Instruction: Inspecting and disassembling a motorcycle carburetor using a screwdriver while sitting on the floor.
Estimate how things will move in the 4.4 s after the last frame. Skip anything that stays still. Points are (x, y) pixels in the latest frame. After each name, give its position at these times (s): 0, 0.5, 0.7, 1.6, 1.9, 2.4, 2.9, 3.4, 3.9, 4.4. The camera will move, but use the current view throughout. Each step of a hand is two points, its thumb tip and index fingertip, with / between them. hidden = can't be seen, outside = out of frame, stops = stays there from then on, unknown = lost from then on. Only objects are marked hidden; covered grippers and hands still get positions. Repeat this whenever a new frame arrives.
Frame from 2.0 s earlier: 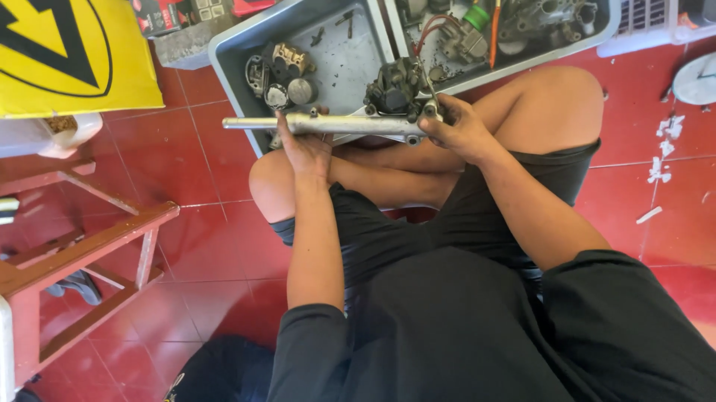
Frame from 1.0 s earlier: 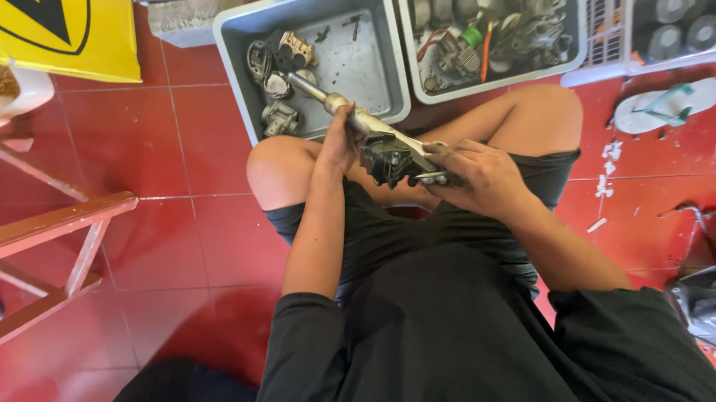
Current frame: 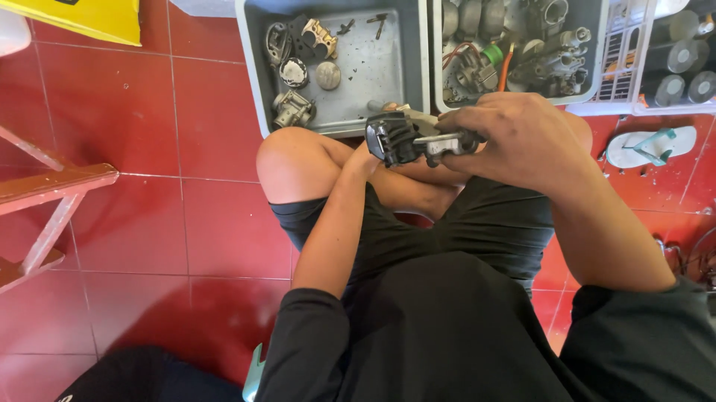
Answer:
silver fork leg with black brake caliper: (405, 132) (404, 131) (400, 128) (405, 136) (399, 140) (393, 139) (399, 143) (376, 136) (393, 135) (421, 144)
black-handled screwdriver: (461, 137) (466, 142) (457, 138) (454, 134) (441, 143) (429, 140) (434, 141) (405, 137) (430, 139) (466, 155)
left hand: (385, 111)/(379, 118) (420, 189)/(379, 116) (425, 167)/(381, 118) (405, 158)/(381, 106) (401, 163)/(376, 113) (398, 164)/(368, 113) (404, 171)/(381, 121) (368, 156)/(342, 113) (396, 154)/(375, 107) (434, 169)/(416, 123)
right hand: (446, 155)/(449, 122) (447, 159)/(442, 129) (441, 160)/(436, 126) (464, 142)/(439, 131) (451, 152)/(438, 139) (436, 147)/(433, 141) (445, 145)/(444, 140) (410, 143)/(408, 131) (439, 142)/(443, 141) (467, 156)/(508, 154)

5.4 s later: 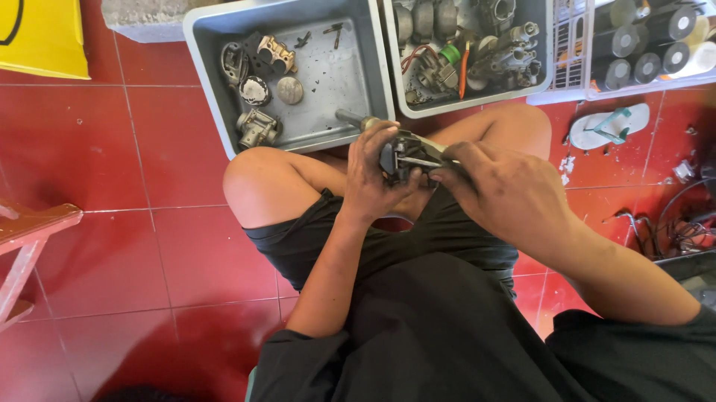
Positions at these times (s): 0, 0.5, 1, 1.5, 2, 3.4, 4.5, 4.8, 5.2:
silver fork leg with black brake caliper: (403, 148) (409, 145) (416, 151) (409, 147) (407, 149) (422, 150) (417, 151) (414, 149) (427, 155)
black-handled screwdriver: (444, 166) (445, 158) (466, 157) (453, 153) (448, 150) (450, 161) (443, 157) (432, 162) (443, 169)
left hand: (419, 172)/(394, 129) (430, 168)/(400, 123) (433, 176)/(405, 131) (427, 172)/(394, 126) (425, 173)/(393, 128) (442, 176)/(411, 131) (438, 179)/(408, 135) (432, 175)/(395, 136) (440, 182)/(415, 140)
right hand: (444, 172)/(467, 160) (450, 163)/(469, 146) (465, 165)/(496, 149) (451, 159)/(474, 143) (439, 160)/(465, 149) (451, 169)/(467, 158) (463, 168)/(469, 152) (459, 166)/(464, 154) (464, 188)/(468, 172)

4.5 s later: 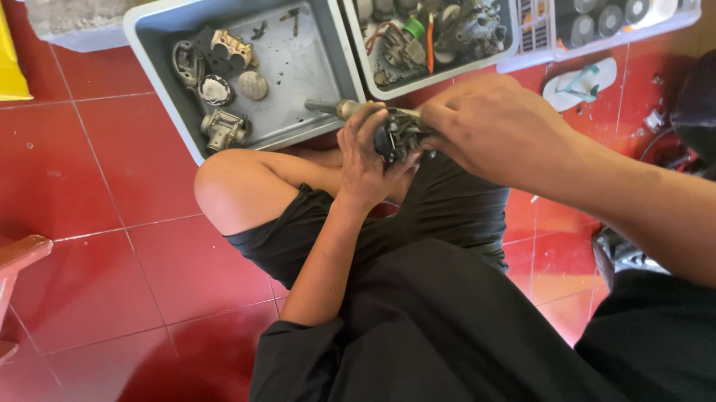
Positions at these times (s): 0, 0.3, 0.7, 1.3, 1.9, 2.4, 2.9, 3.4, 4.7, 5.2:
silver fork leg with black brake caliper: (395, 128) (391, 126) (406, 131) (400, 126) (393, 125) (385, 133) (383, 134) (383, 135) (363, 143) (379, 144)
black-handled screwdriver: (423, 130) (413, 136) (425, 142) (419, 133) (421, 118) (428, 132) (400, 137) (404, 137) (389, 146) (400, 155)
left hand: (420, 154)/(384, 112) (414, 151)/(371, 114) (422, 157)/(392, 116) (424, 152)/(394, 110) (419, 144)/(383, 110) (404, 152)/(368, 117) (408, 157)/(372, 119) (405, 158)/(367, 123) (386, 159)/(344, 131) (399, 160)/(365, 131)
right hand: (445, 138)/(450, 121) (441, 137)/(444, 123) (449, 159)/(451, 141) (429, 141)/(443, 125) (426, 132)/(426, 114) (443, 140)/(452, 118) (447, 149)/(440, 137) (442, 143)/(439, 130) (402, 148)/(414, 132) (435, 163)/(432, 153)

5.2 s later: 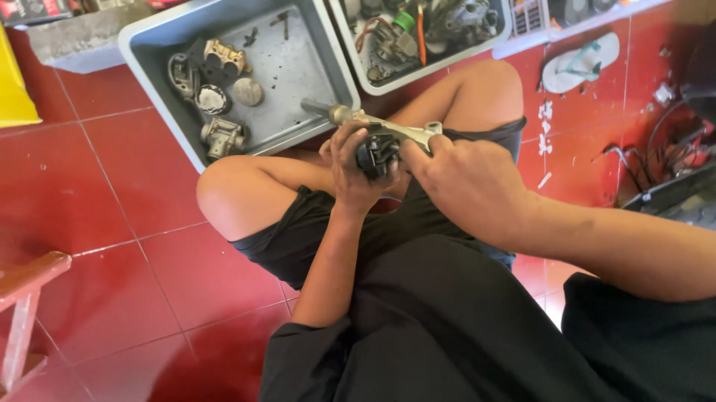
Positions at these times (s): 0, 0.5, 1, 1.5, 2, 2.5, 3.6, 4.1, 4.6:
silver fork leg with black brake caliper: (380, 143) (362, 120) (345, 97) (327, 90) (350, 89) (330, 90) (341, 96) (362, 104) (356, 108)
black-handled screwdriver: (401, 153) (394, 126) (460, 79) (414, 130) (406, 142) (397, 128) (408, 123) (412, 127) (425, 124)
left hand: (401, 157)/(365, 131) (385, 131)/(341, 102) (365, 122)/(302, 88) (352, 117)/(292, 89) (366, 120)/(320, 84) (365, 114)/(295, 93) (360, 127)/(316, 79) (376, 133)/(340, 90) (365, 140)/(338, 95)
right hand: (436, 159)/(432, 149) (423, 106)/(437, 107) (433, 95)/(434, 73) (427, 127)/(407, 129) (411, 152)/(397, 139) (400, 133)/(390, 124) (419, 128)/(401, 119) (427, 124)/(401, 135) (431, 128)/(418, 122)

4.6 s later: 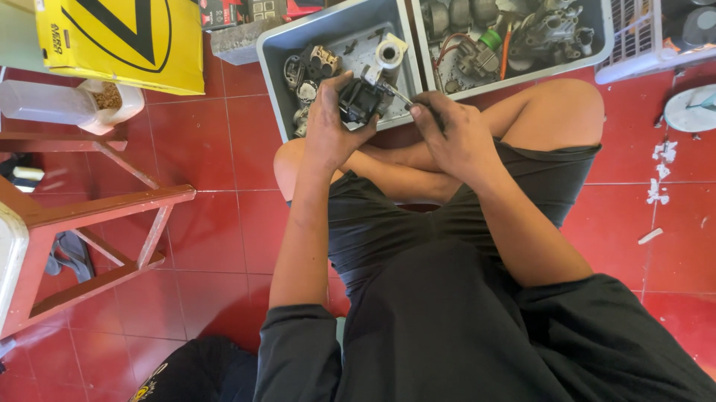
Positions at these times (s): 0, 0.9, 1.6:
silver fork leg with black brake caliper: (367, 89) (364, 107) (378, 76)
black-handled screwdriver: (415, 106) (404, 119) (421, 81)
left hand: (376, 120)/(349, 75) (370, 139)/(350, 97) (386, 115)/(359, 68)
right hand: (417, 110)/(413, 105) (406, 124)/(407, 135) (422, 84)/(441, 79)

